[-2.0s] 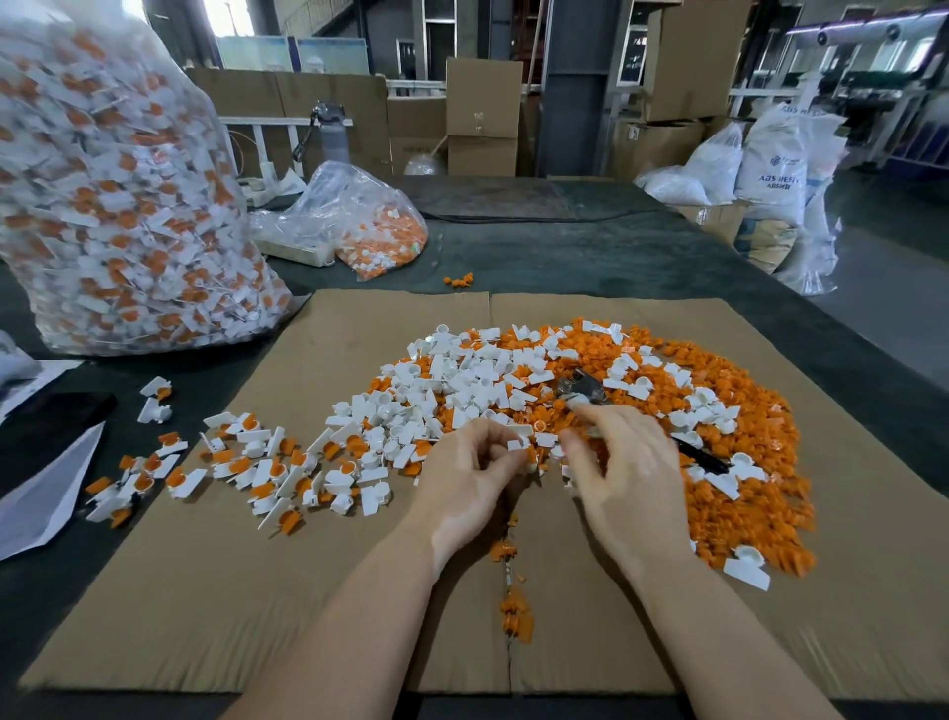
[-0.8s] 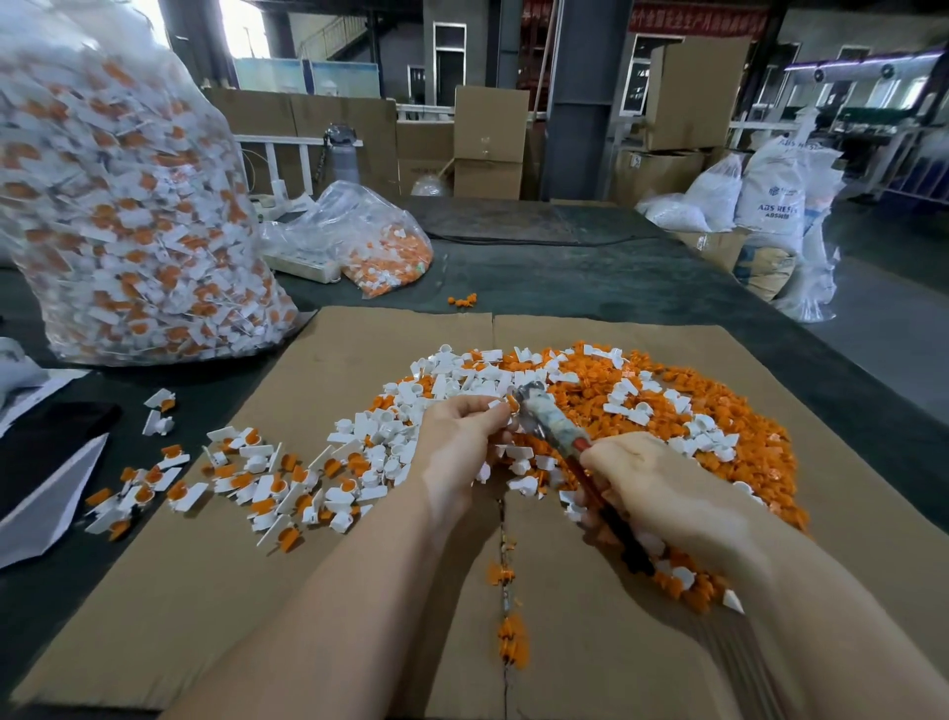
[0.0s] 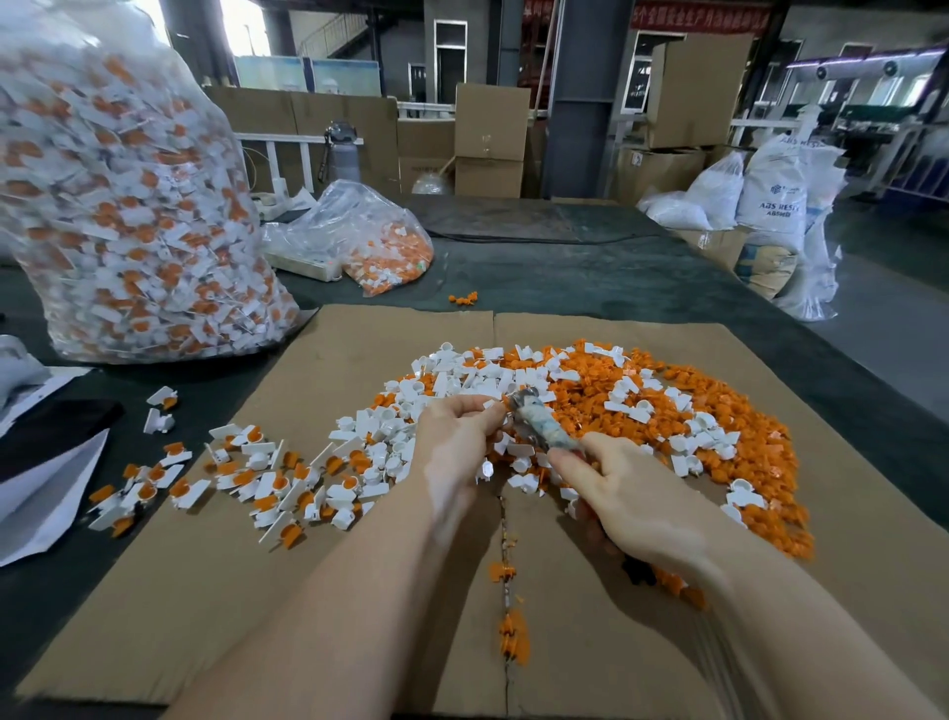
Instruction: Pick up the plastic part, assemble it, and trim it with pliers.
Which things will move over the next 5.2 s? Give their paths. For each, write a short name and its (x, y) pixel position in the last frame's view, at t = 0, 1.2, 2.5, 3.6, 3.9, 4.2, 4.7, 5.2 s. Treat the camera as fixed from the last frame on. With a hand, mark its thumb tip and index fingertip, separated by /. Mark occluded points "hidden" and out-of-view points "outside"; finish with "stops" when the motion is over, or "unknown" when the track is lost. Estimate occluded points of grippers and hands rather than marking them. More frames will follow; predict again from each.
pliers with red and black handles: (569, 453) (614, 441) stops
white plastic clip with orange insert: (501, 404) (524, 464) hidden hidden hidden hidden hidden hidden
white plastic clip: hidden hidden hidden (517, 455) (519, 453) (518, 455) (534, 463) (532, 459)
left hand: (500, 407)/(503, 411) (536, 479)/(537, 442) (386, 431)/(382, 426) (533, 450)/(526, 446) (528, 447)/(536, 453) (527, 450)/(537, 470) (532, 459)/(536, 454) (528, 458)/(532, 458)
right hand: (544, 440)/(564, 479) (534, 478)/(534, 477) (559, 463)/(557, 473) (591, 490)/(584, 485) (566, 490)/(580, 495) (584, 501)/(574, 493) (557, 466)/(551, 460) (553, 470)/(549, 470)

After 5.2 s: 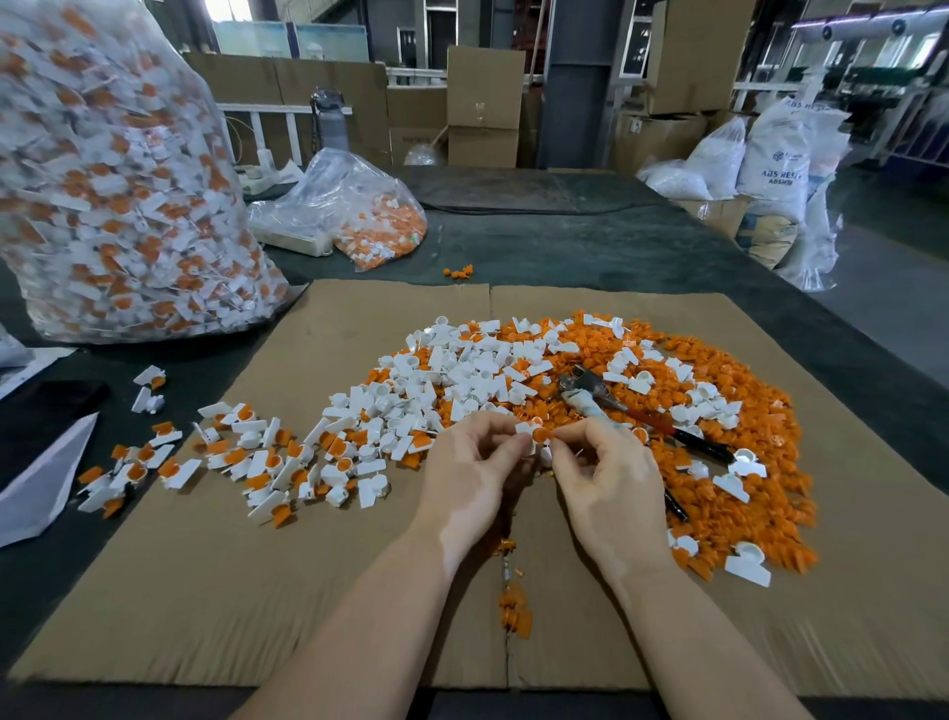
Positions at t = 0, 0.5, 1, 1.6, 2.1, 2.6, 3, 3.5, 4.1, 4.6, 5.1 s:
white plastic clip: (531, 432) (541, 438) (500, 422) (509, 432) (512, 435) stops
left hand: (527, 432)/(531, 431) (545, 432)/(556, 419) (490, 415)/(505, 398) (499, 421)/(513, 408) (502, 423)/(514, 410) (504, 425)/(519, 411) stops
right hand: (553, 443)/(548, 443) (554, 434)/(543, 443) (519, 488)/(522, 498) (589, 445)/(572, 440) (621, 530)/(598, 463) (618, 429)/(603, 427) (565, 497)/(576, 487) (507, 514)/(484, 504) (563, 432)/(535, 426) (518, 500)/(519, 507) (534, 560)/(527, 538)

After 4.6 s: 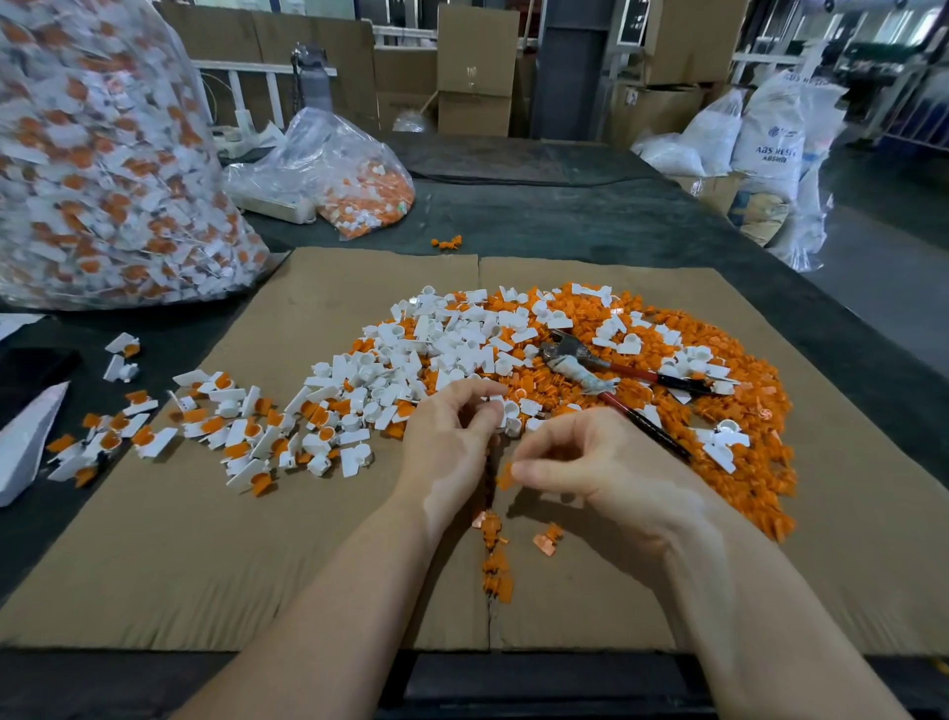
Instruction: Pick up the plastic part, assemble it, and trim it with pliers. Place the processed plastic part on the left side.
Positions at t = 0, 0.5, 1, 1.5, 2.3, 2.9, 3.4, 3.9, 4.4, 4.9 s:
pliers with red and black handles: (602, 377) (602, 377) (602, 377) (602, 377) (602, 377) (602, 377) (602, 377) (598, 372) (598, 370) (612, 356)
white plastic clip: (506, 408) (504, 408) (513, 414) (517, 406) (515, 406) (513, 409) (517, 410) (513, 402) (509, 400) (498, 376)
small orange plastic insert: hidden hidden hidden (571, 390) (526, 410) (524, 409) (523, 414) hidden hidden hidden
left hand: (497, 396)/(510, 384) (496, 397)/(510, 386) (503, 405)/(515, 395) (511, 402)/(517, 385) (514, 404)/(512, 402) (503, 401)/(513, 400) (514, 401)/(518, 403) (516, 402)/(513, 403) (514, 399)/(511, 406) (504, 374)/(503, 381)
right hand: (502, 469)/(503, 475) (517, 528)/(511, 506) (548, 402)/(552, 399) (576, 394)/(573, 379) (531, 411)/(536, 425) (520, 422)/(525, 404) (526, 419)/(517, 393) (590, 370)/(612, 346) (581, 388)/(622, 359) (582, 351)/(594, 378)

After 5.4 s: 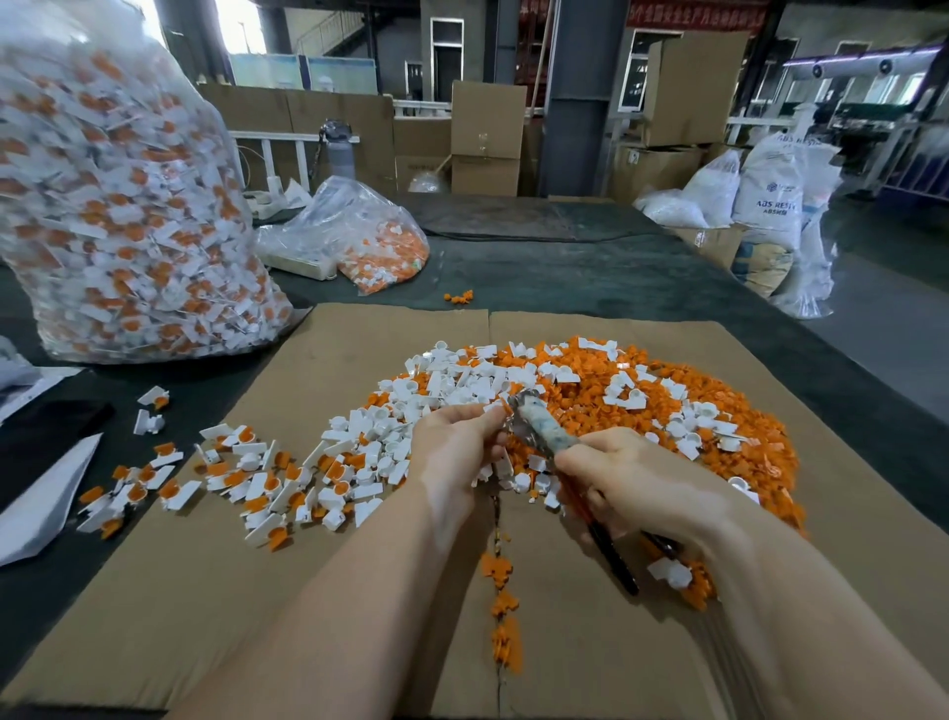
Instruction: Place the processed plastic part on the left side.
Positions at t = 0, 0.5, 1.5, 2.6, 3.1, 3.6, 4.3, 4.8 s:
pliers with red and black handles: (568, 459) (572, 458) (610, 436) stops
white plastic clip: (503, 407) (504, 405) (510, 455) hidden hidden hidden hidden hidden
left hand: (500, 411)/(496, 412) (503, 410)/(501, 411) (506, 449)/(511, 440) (364, 431)/(367, 421) (535, 469)/(539, 444) (520, 463)/(528, 439) (514, 455)/(521, 419) (522, 456)/(518, 455)
right hand: (549, 451)/(561, 486) (542, 459)/(571, 473) (572, 445)/(606, 408) (569, 467)/(565, 464) (608, 489)/(586, 466) (572, 473)/(573, 456) (555, 473)/(552, 481) (561, 466)/(553, 453)

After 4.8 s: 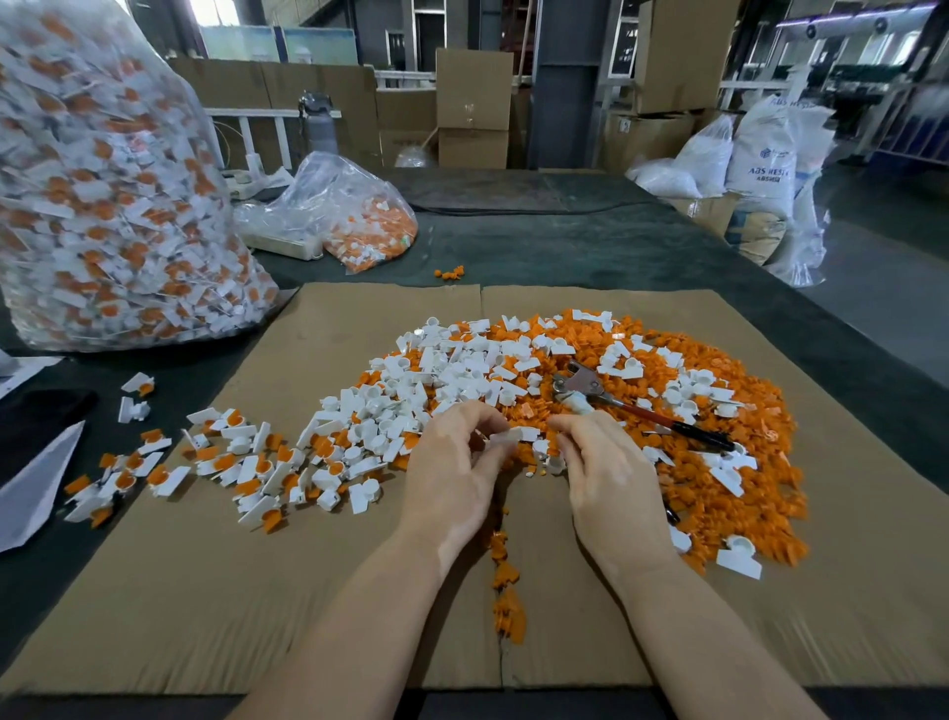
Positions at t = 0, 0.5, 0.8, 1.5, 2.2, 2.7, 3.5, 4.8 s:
white plastic clip: (509, 436) (503, 427) (471, 424) (506, 436) (491, 431) (503, 439) (519, 439) (522, 438)
left hand: (518, 429)/(515, 428) (506, 420)/(508, 420) (462, 419)/(477, 424) (503, 431)/(504, 425) (484, 417)/(493, 426) (496, 424)/(503, 435) (519, 436)/(522, 439) (516, 441)/(515, 448)
right hand: (559, 438)/(550, 425) (556, 435)/(550, 438) (560, 434)/(551, 436) (548, 439)/(542, 433) (555, 440)/(552, 443) (556, 440)/(554, 445) (545, 438)/(543, 444) (528, 451)/(534, 466)

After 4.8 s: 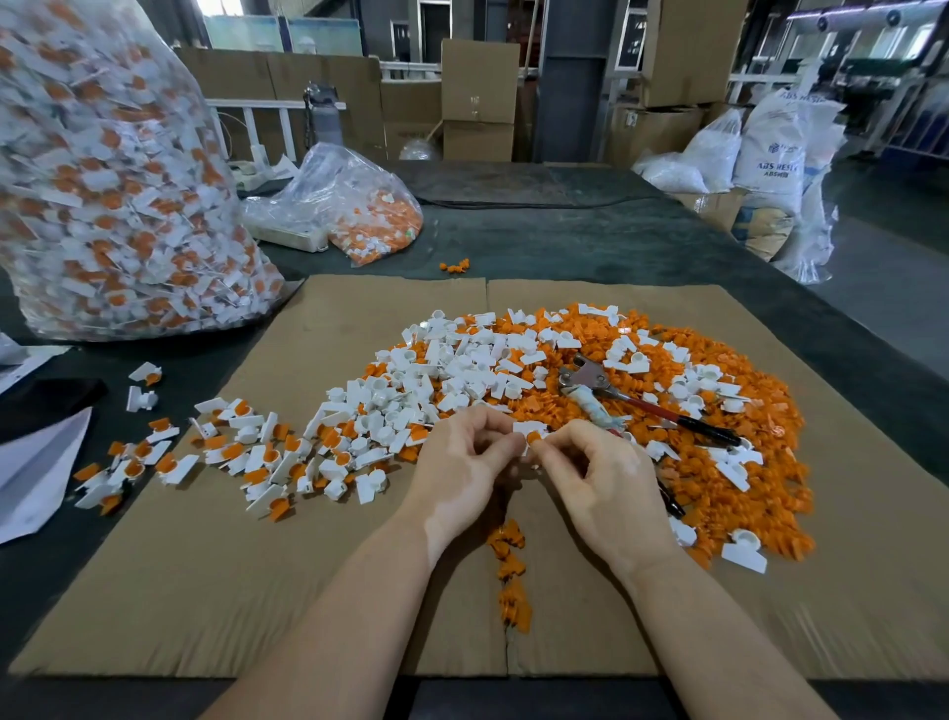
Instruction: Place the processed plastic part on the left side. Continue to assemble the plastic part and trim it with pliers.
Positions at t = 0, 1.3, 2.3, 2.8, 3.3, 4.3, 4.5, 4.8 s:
pliers with red and black handles: (618, 405) (618, 405) (574, 441) (568, 440) (570, 444) (619, 404) stops
white plastic clip: (528, 430) (525, 432) (496, 391) (496, 386) (499, 395) (518, 433) (497, 426) hidden
left hand: (521, 433)/(521, 441) (528, 430)/(528, 422) (506, 390)/(508, 398) (499, 389)/(501, 396) (500, 397)/(503, 404) (508, 420)/(516, 419) (487, 416)/(495, 411) (404, 431)/(410, 425)
right hand: (534, 443)/(540, 458) (533, 443)/(532, 418) (557, 438)/(572, 478) (550, 437)/(554, 479) (532, 434)/(575, 466) (531, 438)/(532, 427) (546, 434)/(546, 430) (549, 434)/(548, 432)

